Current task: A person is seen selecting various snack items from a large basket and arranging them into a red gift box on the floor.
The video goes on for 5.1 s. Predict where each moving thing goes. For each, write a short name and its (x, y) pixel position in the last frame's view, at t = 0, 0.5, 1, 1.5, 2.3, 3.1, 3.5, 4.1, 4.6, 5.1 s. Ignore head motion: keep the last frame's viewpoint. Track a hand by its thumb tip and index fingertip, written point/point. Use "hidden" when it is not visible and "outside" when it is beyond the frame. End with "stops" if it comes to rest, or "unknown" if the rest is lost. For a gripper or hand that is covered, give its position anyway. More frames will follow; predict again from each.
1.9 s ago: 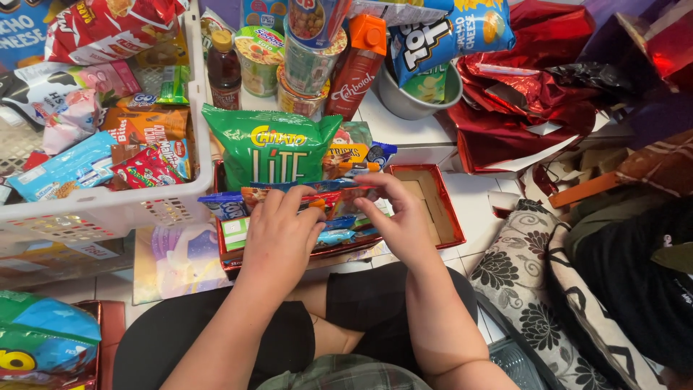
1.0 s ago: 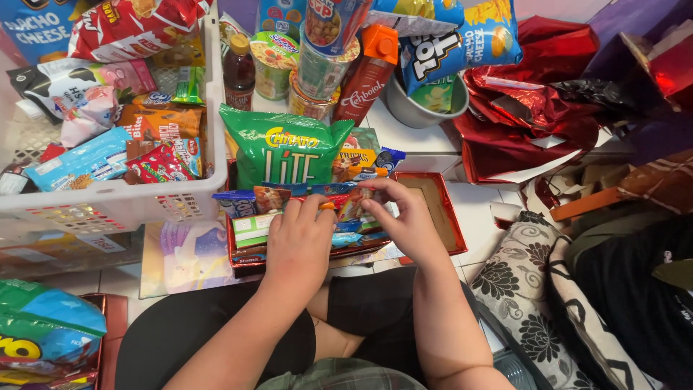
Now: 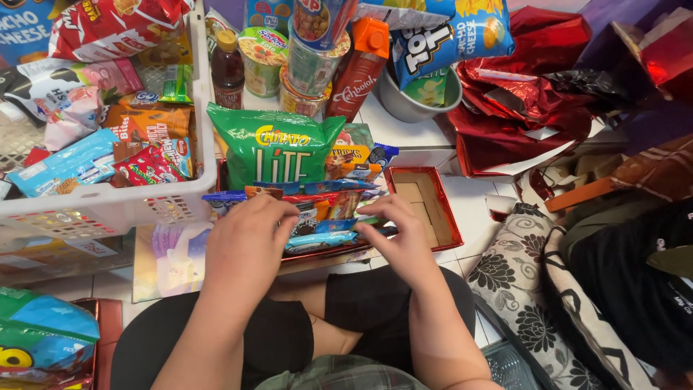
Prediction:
left hand: (293, 222)/(295, 216) (315, 221)/(314, 209) (299, 214)/(304, 211) (311, 229)/(308, 222) (246, 245)/(246, 236) (241, 240)/(238, 235) (238, 236)/(239, 228) (233, 214)/(230, 199) (216, 217)/(210, 195) (219, 221)/(207, 224)
right hand: (356, 227)/(357, 213) (358, 207)/(367, 192) (343, 210)/(340, 201) (345, 225)/(350, 212) (373, 244)/(377, 227) (388, 247)/(391, 220) (390, 232)/(388, 211) (379, 195)/(378, 182) (392, 200)/(390, 183) (384, 222)/(387, 198)

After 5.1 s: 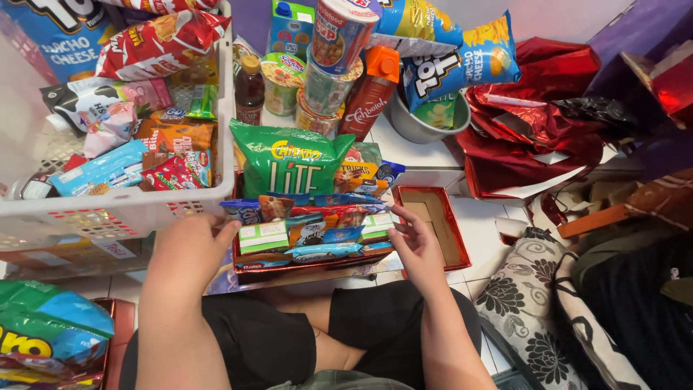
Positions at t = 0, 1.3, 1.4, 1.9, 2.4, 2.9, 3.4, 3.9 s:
left hand: (232, 225)/(221, 228) (246, 251)/(240, 232) (245, 254)/(244, 233) (269, 240)/(276, 230) (298, 233)/(304, 224) (295, 230)/(301, 219) (281, 224)/(286, 216) (252, 220)/(252, 218)
right hand: (388, 232)/(393, 209) (367, 257)/(370, 239) (361, 262)/(364, 242) (361, 243)/(362, 232) (344, 233)/(343, 227) (359, 232)/(361, 219) (353, 233)/(353, 226) (370, 228)/(367, 220)

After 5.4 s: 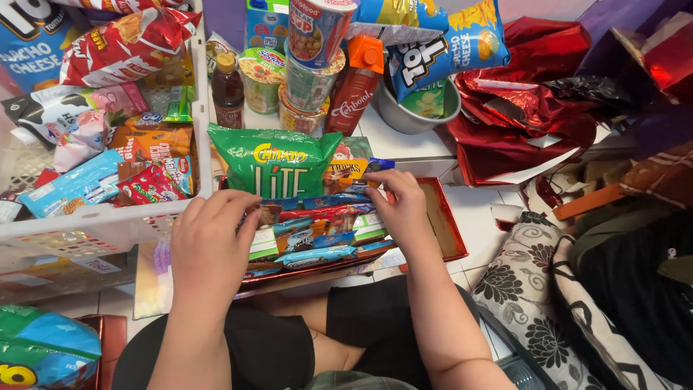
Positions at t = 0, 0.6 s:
right hand: (367, 190)/(364, 175) (373, 202)/(372, 195)

